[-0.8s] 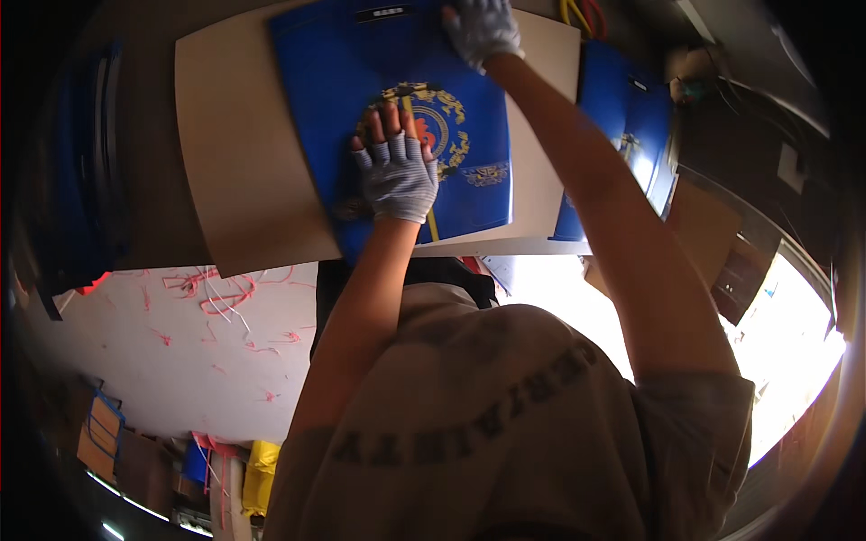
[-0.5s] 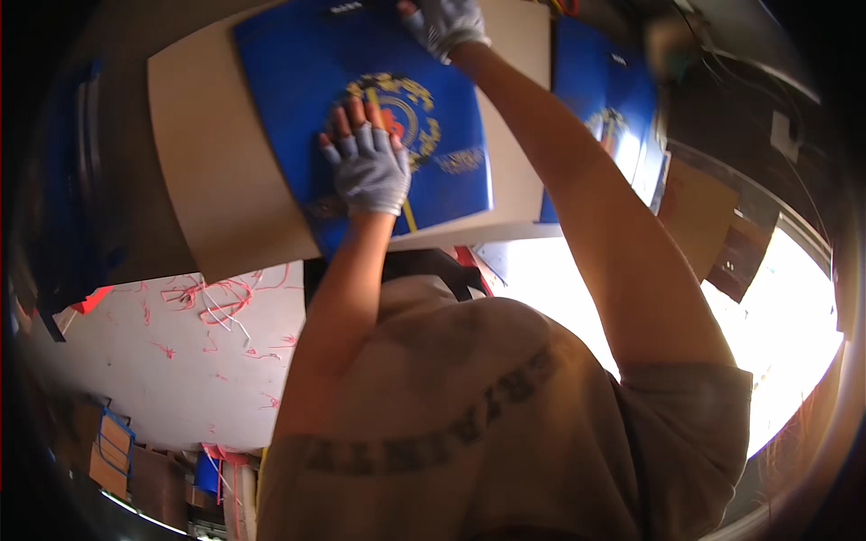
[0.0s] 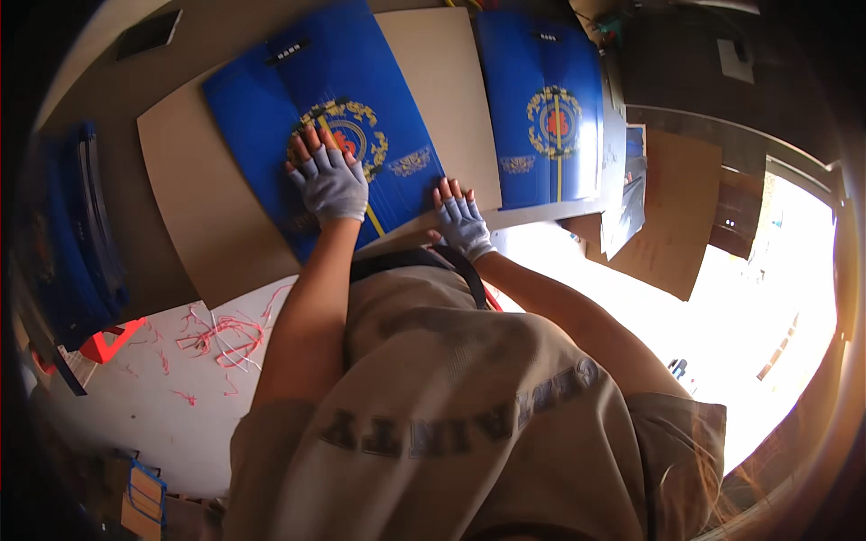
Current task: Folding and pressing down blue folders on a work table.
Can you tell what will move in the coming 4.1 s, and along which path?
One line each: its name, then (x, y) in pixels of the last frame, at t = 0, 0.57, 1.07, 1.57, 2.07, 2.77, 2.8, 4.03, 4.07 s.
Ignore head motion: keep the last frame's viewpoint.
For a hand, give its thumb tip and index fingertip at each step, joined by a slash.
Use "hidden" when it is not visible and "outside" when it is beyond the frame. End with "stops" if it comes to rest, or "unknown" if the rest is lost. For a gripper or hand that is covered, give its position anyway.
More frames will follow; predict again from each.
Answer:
blue folder with gold emblem: (332, 133) (332, 144) (337, 140) (332, 151) (533, 122) (522, 115) (520, 118) (567, 118) (567, 118)
blue folder with brown cardboard inside: (216, 196) (216, 196) (216, 196) (216, 196) (216, 196) (216, 196) (216, 196) (304, 156) (303, 156)
left hand: (347, 153)/(321, 129) (352, 163)/(323, 136) (345, 148)/(318, 123) (335, 161)/(319, 134) (520, 129)/(530, 99) (517, 123)/(524, 95) (516, 122)/(523, 95) (184, 233)/(181, 235) (178, 235)/(182, 236)
right hand: (424, 227)/(433, 185) outside (434, 149)/(437, 122) (418, 195)/(437, 183) (544, 182)/(545, 166) (519, 191)/(533, 168) (521, 191)/(535, 168) (489, 131)/(492, 129) (487, 129)/(487, 127)

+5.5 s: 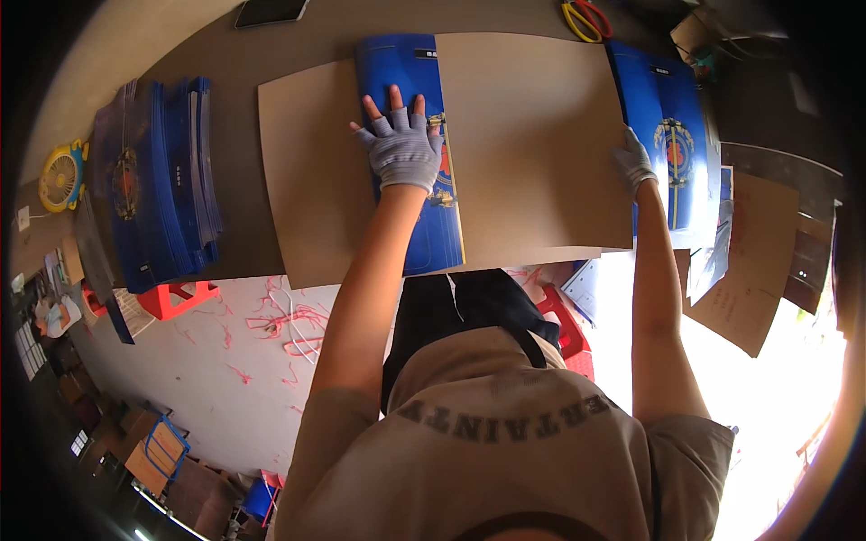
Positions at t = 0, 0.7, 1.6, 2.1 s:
blue folder with brown cardboard inside: (494, 149) (481, 171) (499, 158) (505, 166)
left hand: (432, 125)/(418, 95) (420, 122)/(402, 99) (422, 174)/(390, 150) (423, 181)/(389, 157)
right hand: (609, 149)/(610, 126) (433, 83)/(437, 83) (398, 89)/(394, 59) (344, 106)/(345, 76)

